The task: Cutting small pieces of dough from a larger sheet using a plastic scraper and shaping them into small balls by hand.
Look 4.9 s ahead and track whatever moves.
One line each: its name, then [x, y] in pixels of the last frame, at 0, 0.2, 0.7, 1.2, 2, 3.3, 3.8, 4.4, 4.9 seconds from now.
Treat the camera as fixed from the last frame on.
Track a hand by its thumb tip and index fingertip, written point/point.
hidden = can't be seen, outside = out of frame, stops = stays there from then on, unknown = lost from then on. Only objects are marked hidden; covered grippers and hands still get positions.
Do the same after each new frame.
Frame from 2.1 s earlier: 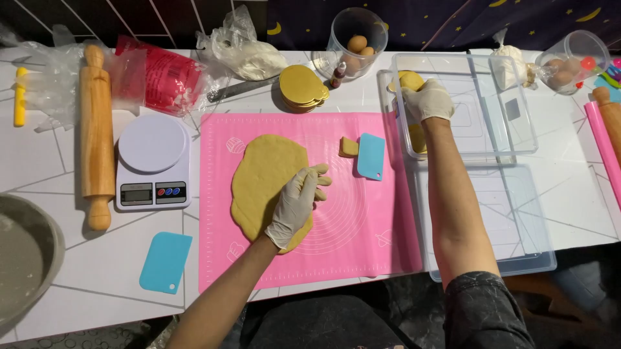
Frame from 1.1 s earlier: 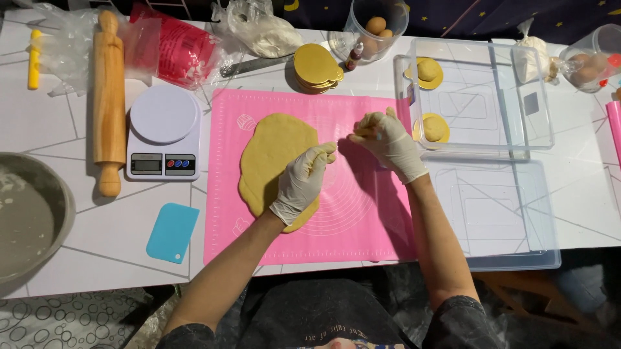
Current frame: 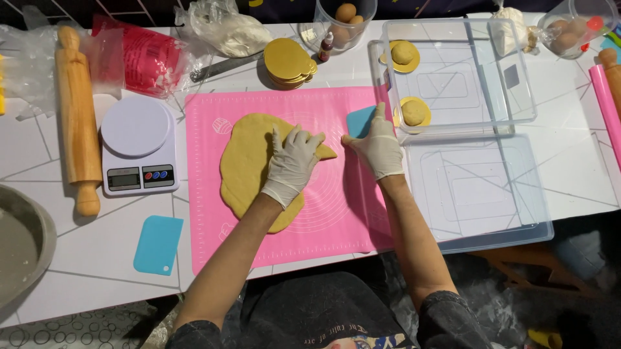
blue plastic scraper: [361, 122] [356, 125] [330, 142] [321, 139] [318, 141] [353, 116] stops
small squarish dough piece: [325, 152] [330, 151] [317, 153] [312, 154] [314, 153] [322, 135] stops
left hand: [319, 154]/[324, 135] [336, 153]/[331, 136] [317, 153]/[317, 137] [320, 154]/[314, 138] [316, 155]/[317, 146] [284, 137]/[273, 121] [143, 167]/[108, 146] [144, 176]/[109, 145] [333, 154]/[316, 136]
right hand: [340, 140]/[382, 102] [358, 124]/[378, 101] [329, 139]/[345, 122] [326, 140]/[343, 125] [323, 153]/[343, 113] [361, 112]/[377, 95] stops

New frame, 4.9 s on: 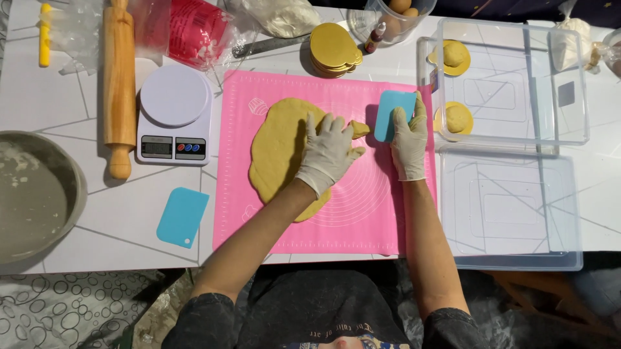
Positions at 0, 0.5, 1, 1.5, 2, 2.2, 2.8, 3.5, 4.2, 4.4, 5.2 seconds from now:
blue plastic scraper: [394, 114] [393, 115] [393, 115] [391, 114] [391, 114] [391, 114] [391, 115] [366, 113] [410, 98] stops
small oblong dough piece: [346, 147] [347, 145] [347, 148] [225, 84] [185, 94] stops
small squarish dough piece: [359, 129] [359, 129] [359, 129] [359, 129] [359, 129] [359, 129] [360, 129] [350, 127] [354, 133] [351, 134] [339, 117]
left hand: [366, 150]/[350, 130] [361, 150]/[348, 137] [361, 160]/[348, 144] [250, 81]/[237, 79] [285, 93]/[282, 81] [370, 147]/[373, 121] [363, 140]/[364, 123] [354, 135]/[351, 129] [356, 144]/[355, 130] [358, 141]/[357, 124] [347, 122]/[348, 109]
right hand: [399, 111]/[415, 96] [397, 113]/[414, 97] [397, 114]/[414, 98] [398, 112]/[413, 96] [397, 114]/[414, 98] [396, 113]/[412, 97] [386, 114]/[414, 93] [361, 126]/[382, 91] [410, 91]/[417, 85] stops

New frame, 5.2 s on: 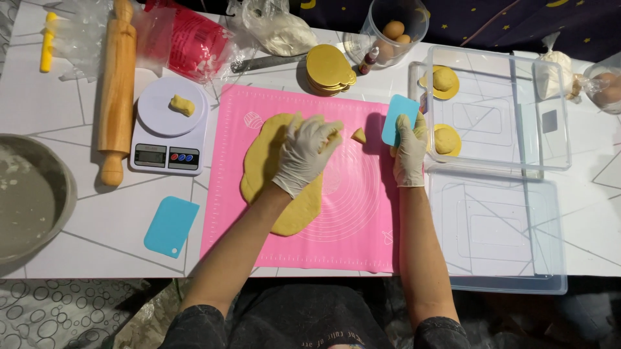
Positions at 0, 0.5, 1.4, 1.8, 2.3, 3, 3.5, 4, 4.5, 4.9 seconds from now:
small squarish dough piece: [332, 134] [150, 100] [160, 111] stops
small triangular dough piece: [359, 136] [359, 136] [360, 141] [360, 144] [224, 98] [172, 118] stops
left hand: [340, 138]/[341, 126] [159, 102]/[155, 100] [362, 150]/[370, 133] [359, 141]/[355, 139] [239, 101]/[223, 94] [255, 114]/[254, 108] [322, 160]/[318, 134] [276, 121]/[271, 108] [208, 107]/[165, 78] [317, 157]/[318, 128]

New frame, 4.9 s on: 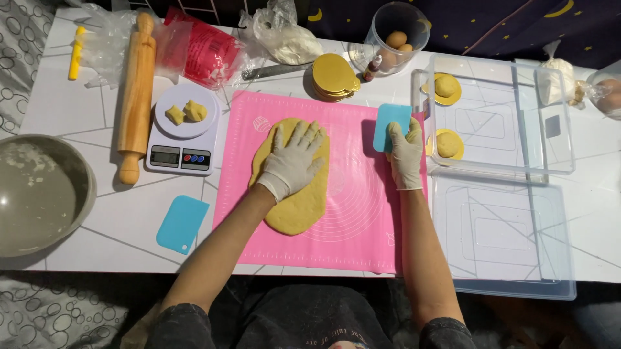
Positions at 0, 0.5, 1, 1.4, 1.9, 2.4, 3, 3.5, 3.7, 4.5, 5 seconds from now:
blue plastic scraper: [392, 126] [335, 135] [334, 132] [321, 127] [335, 127] [334, 132] [322, 127] [309, 126] [319, 121] [310, 125] [312, 124]
left hand: [322, 159]/[323, 132] [310, 149]/[308, 119] [305, 149]/[299, 117] [304, 149]/[311, 123] [299, 144]/[288, 113] [292, 142]/[289, 112] [282, 131]/[282, 108] [275, 129]/[271, 107] [278, 127]/[272, 105] [293, 155]/[299, 123] [292, 152]/[297, 119]
right hand: [391, 118]/[400, 114] [329, 136]/[347, 110] [329, 134]/[348, 106] [322, 131]/[336, 98] [329, 129]/[347, 114] [333, 137]/[337, 130] [321, 134]/[323, 125] [307, 132]/[308, 127] [323, 131]/[325, 123] [313, 128]/[323, 90] [315, 124]/[327, 91]

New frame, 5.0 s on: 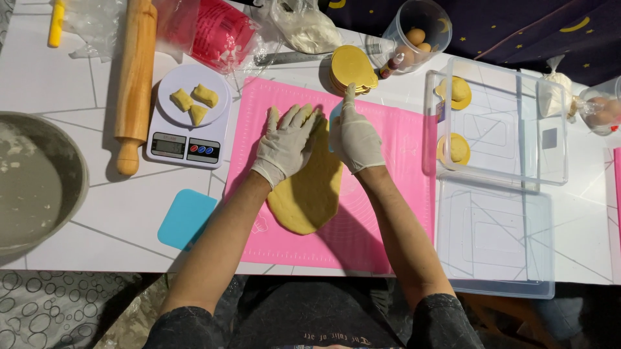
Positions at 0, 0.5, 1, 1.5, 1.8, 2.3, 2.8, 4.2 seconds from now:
blue plastic scraper: [335, 120] [329, 114] [330, 141] [332, 121] [328, 168] [332, 151] [329, 163] [414, 162]
long dough strip: hidden hidden hidden hidden hidden [323, 161] [323, 161] [335, 185]
left hand: [307, 147]/[315, 113] [306, 142]/[315, 114] [310, 138]/[318, 111] [311, 138]/[319, 112] [311, 139]/[320, 112] [310, 137]/[318, 112] [311, 137]/[320, 113] [342, 152]/[345, 117]
right hand: [338, 122]/[353, 87] [330, 120]/[347, 77] [332, 145]/[343, 109] [332, 127]/[347, 98] [329, 171]/[340, 130] [336, 155]/[350, 122] [331, 170]/[346, 139] [414, 156]/[413, 136]

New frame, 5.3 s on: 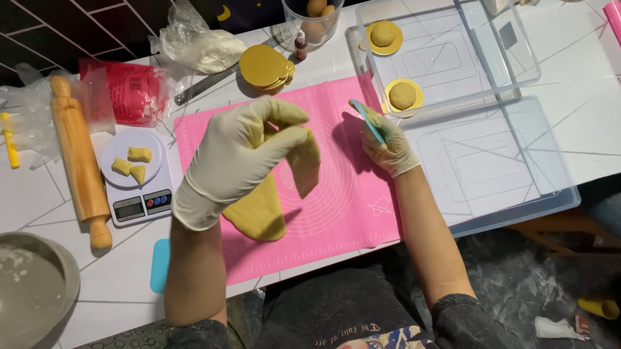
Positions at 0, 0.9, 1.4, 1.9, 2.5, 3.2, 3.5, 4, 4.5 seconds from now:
blue plastic scraper: [368, 122] [387, 116] [338, 118] [317, 114] [343, 94] [374, 109] [376, 109] [367, 111] [365, 110]
long dough strip: [305, 160] [314, 124] [303, 126] [286, 125] [281, 130] [278, 134] [278, 134] [282, 134] [285, 144]
short tapered dough strip: hidden hidden hidden [315, 121] [315, 121] [340, 121] [336, 103] [325, 107] [325, 107]
left hand: [301, 134]/[302, 123] [278, 127]/[268, 121] [310, 137]/[307, 115] [305, 132]/[301, 113] [306, 140]/[293, 115] [343, 131]/[336, 111] [340, 112]/[330, 96] [288, 145]/[275, 126] [314, 143]/[301, 131]
right hand: [368, 114]/[353, 103] [390, 110]/[368, 91] [333, 122]/[351, 91] [324, 134]/[326, 94] [340, 92]/[361, 73] [377, 104]/[388, 95] [379, 105]/[390, 95] [370, 107]/[382, 94] [368, 106]/[380, 96]

